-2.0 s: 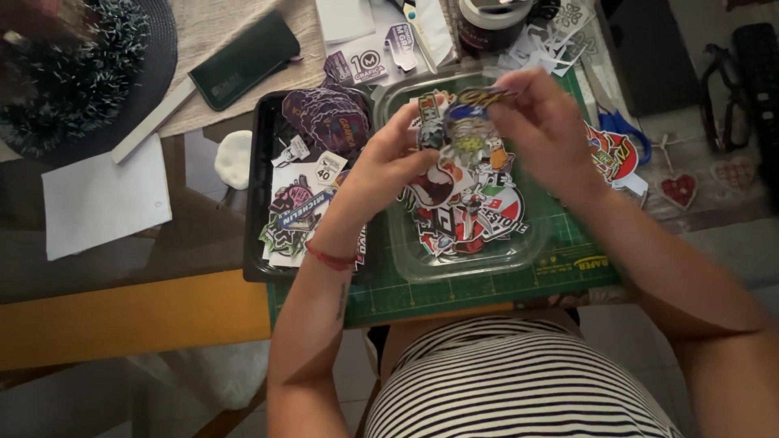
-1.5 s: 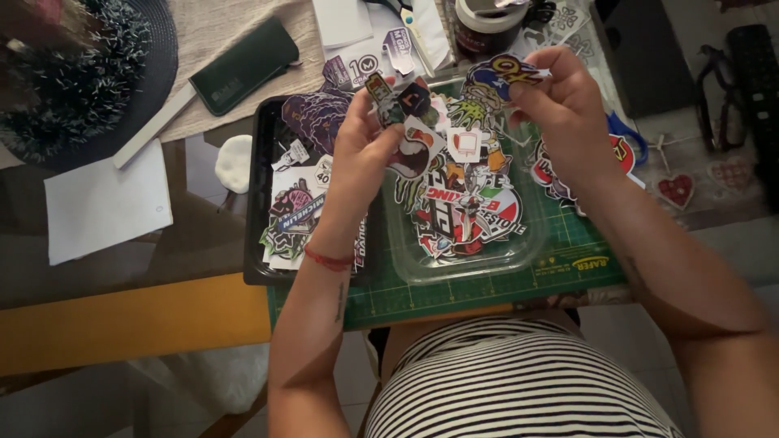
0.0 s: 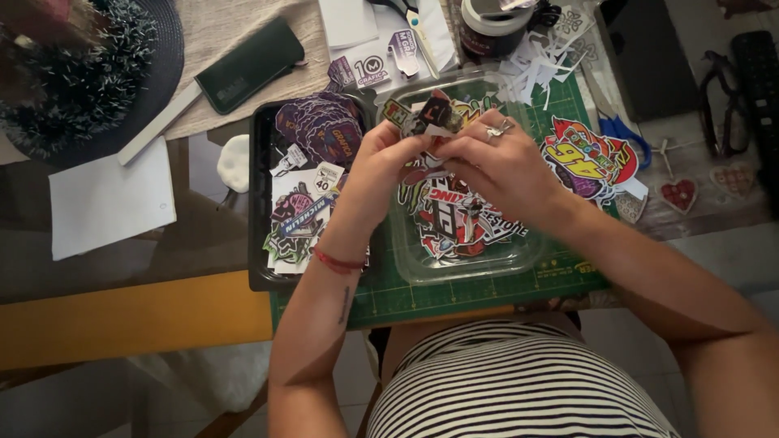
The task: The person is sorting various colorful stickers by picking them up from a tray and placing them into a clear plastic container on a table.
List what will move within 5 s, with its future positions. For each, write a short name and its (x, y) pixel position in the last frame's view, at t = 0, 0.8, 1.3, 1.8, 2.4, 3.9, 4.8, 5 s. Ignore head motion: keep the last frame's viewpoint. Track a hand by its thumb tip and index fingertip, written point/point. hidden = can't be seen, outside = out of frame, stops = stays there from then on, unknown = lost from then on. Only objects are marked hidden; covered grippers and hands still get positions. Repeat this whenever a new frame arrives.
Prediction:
red and white open-mouth cartoon sticker: (422, 163) (573, 143) (588, 150) stops
white sticker with orange figure: hidden (439, 148) (447, 141) (452, 137) (473, 117) (473, 117) (473, 117) hidden
small black square sticker: (436, 111) (432, 109) (436, 105) (430, 125) (435, 129) (457, 130) (480, 132) (480, 132)
round dark green patterned sticker: (415, 124) (409, 121) (416, 124) (430, 130) (445, 138) (450, 136) (443, 138) (452, 142)
narrow multicolored lettering sticker: (398, 114) (396, 114) (402, 112) (406, 116) (417, 114) (442, 108) (430, 105) (447, 110)
left hand: (432, 138)/(433, 123) (428, 130)/(430, 128) (435, 135)/(434, 127) (442, 140)/(446, 128) (440, 150)/(446, 140) (445, 146)/(445, 145) (432, 140)/(435, 139) (441, 148)/(444, 147)
right hand: (441, 163)/(440, 155) (576, 120)/(569, 125) (442, 161)/(467, 122) (465, 141)/(475, 138) (487, 112)/(484, 97) (468, 138)/(463, 109) (491, 115)/(484, 100) (468, 147)/(474, 133)

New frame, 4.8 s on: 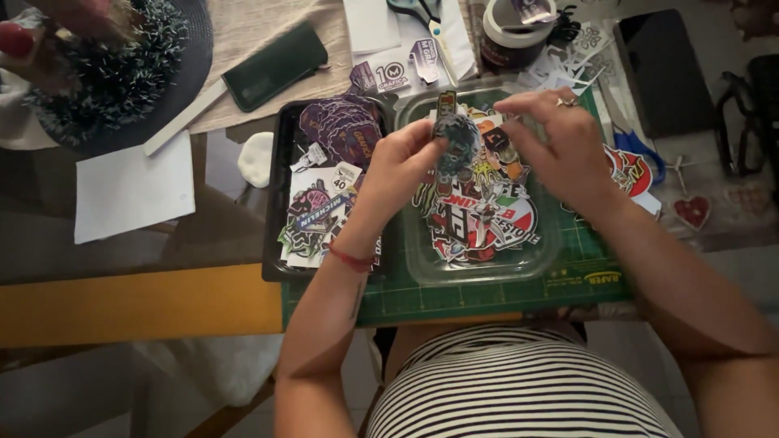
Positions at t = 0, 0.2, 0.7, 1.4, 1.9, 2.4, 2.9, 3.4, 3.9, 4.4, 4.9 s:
round dark green patterned sticker: (456, 144) (464, 148) (471, 140) (470, 142) (487, 141) (487, 125) (446, 156) (466, 215) stops
narrow multicolored lettering sticker: (447, 109) (463, 116) (464, 107) (461, 106) (457, 119) (450, 176) stops
left hand: (446, 144)/(449, 143) (455, 153)/(457, 151) (455, 146)/(455, 148) (456, 144)/(458, 145) (455, 143)/(458, 136) (453, 135)/(457, 118) (423, 161)/(423, 165) (448, 220)/(454, 197) (381, 207)/(394, 190) (308, 215)/(298, 190) (303, 207)/(294, 193)
right hand: (505, 123)/(499, 108) (480, 153)/(488, 140) (496, 135)/(489, 140) (514, 119)/(498, 129) (507, 131)/(503, 129) (511, 134)/(506, 114) (506, 125)/(505, 125) (486, 168)/(477, 133) (476, 187)/(460, 154) (474, 175)/(461, 150) (474, 178)/(462, 152)

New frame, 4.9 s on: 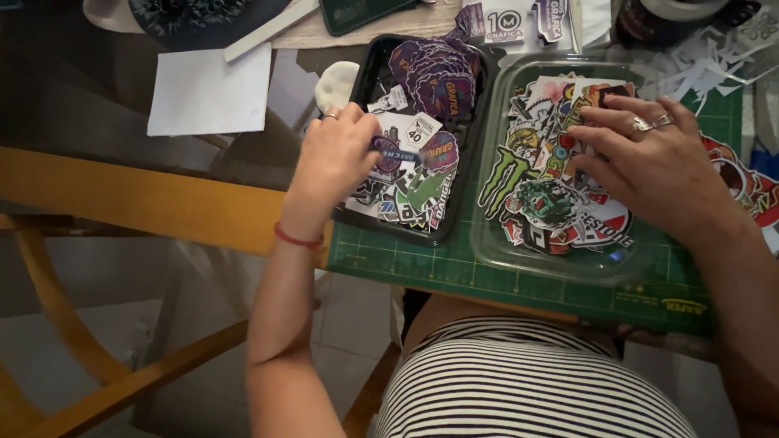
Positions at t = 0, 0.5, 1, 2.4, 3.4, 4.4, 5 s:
blue Michelin strip sticker: (396, 155) (393, 150) (404, 175) (404, 175) (406, 171) (480, 141) (572, 161)
round pink and black lettered sticker: (386, 151) (386, 151) (386, 151) (386, 151) (392, 160) (448, 133) (561, 135)
left hand: (377, 153)/(372, 136) (366, 143)/(377, 153) (381, 168)/(377, 142) (386, 165)/(377, 133) (396, 187)/(373, 140) (456, 157)/(457, 123) (549, 166)/(574, 92)
right hand: (579, 165)/(571, 133) (578, 166)/(573, 132) (577, 165)/(568, 133) (574, 172)/(565, 136) (573, 172)/(564, 139) (594, 145)/(589, 114) (598, 144)/(604, 111)

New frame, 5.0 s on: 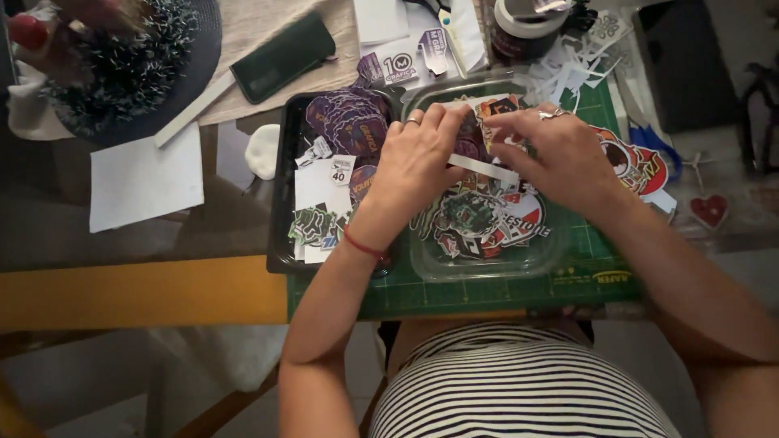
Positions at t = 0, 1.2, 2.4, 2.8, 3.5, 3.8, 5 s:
blue Michelin strip sticker: (483, 169) (484, 172) (468, 196) stops
round pink and black lettered sticker: (467, 148) (467, 178) stops
green and black fox-head sticker: (313, 226) (313, 226) (313, 226) (315, 226) (307, 215) (333, 227) (348, 234)
left hand: (466, 178)/(465, 111) (446, 161)/(486, 103) (306, 241)/(305, 207) (310, 238)/(304, 208) (312, 221)/(314, 214) (350, 231)/(324, 220) (376, 197)/(362, 184)
right hand: (493, 151)/(489, 124) (494, 152)/(487, 94) (476, 168)/(473, 154) stops

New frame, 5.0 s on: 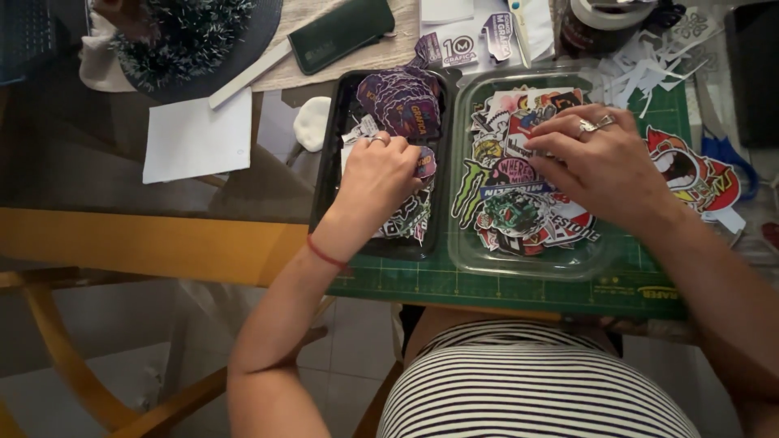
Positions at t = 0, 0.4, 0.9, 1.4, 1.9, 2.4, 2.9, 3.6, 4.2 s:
purple Grafica sticker: (422, 163) (423, 161) (423, 166) (423, 165) (417, 135) (412, 103) (422, 119) (419, 133) (419, 133)
left hand: (418, 180)/(407, 166) (423, 175)/(409, 164) (420, 194)/(415, 156) (420, 167)/(411, 166) (378, 147)/(386, 164) (385, 128)/(407, 96) (395, 138)/(426, 108) (368, 194)/(356, 166) (357, 202)/(351, 186)

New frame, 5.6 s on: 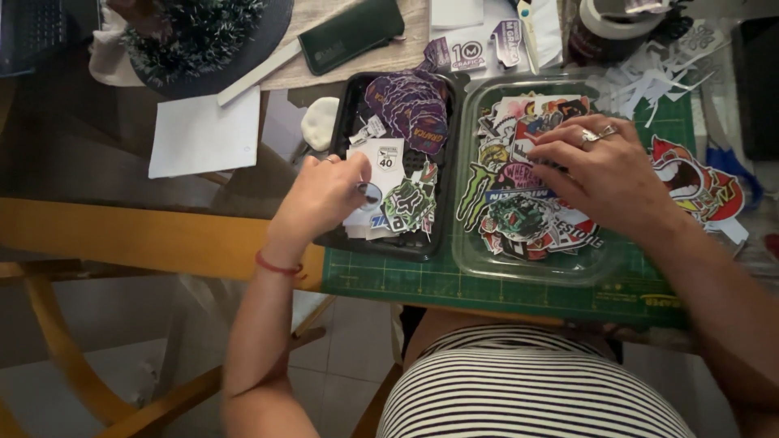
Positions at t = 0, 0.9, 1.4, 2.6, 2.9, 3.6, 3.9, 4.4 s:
green and black fox-head sticker: (408, 202) (408, 202) (408, 202) (415, 197) (414, 196) (414, 164) (503, 124) (528, 136)
round Jack Skellington face sticker: (369, 193) (531, 158) (536, 157) (536, 157) (536, 157) (536, 157) (536, 157) hidden
small bunch of green, black and white stickers: (417, 208) (417, 208) (417, 208) (419, 205) (418, 205) (418, 173) (507, 134) (532, 146)
left hand: (365, 197)/(362, 178) (521, 173)/(548, 158) (444, 164)/(463, 134) (421, 217)/(410, 158) (421, 214)/(424, 155) (410, 182)/(419, 129) (503, 149)/(514, 85) (522, 143)/(544, 81)
right hand: (534, 175)/(531, 155) (552, 158)/(546, 144) (568, 136)/(557, 119) (548, 157)/(544, 136) (548, 158)/(543, 136) (548, 158)/(542, 136) (564, 146)/(542, 142) (551, 164)/(544, 134)

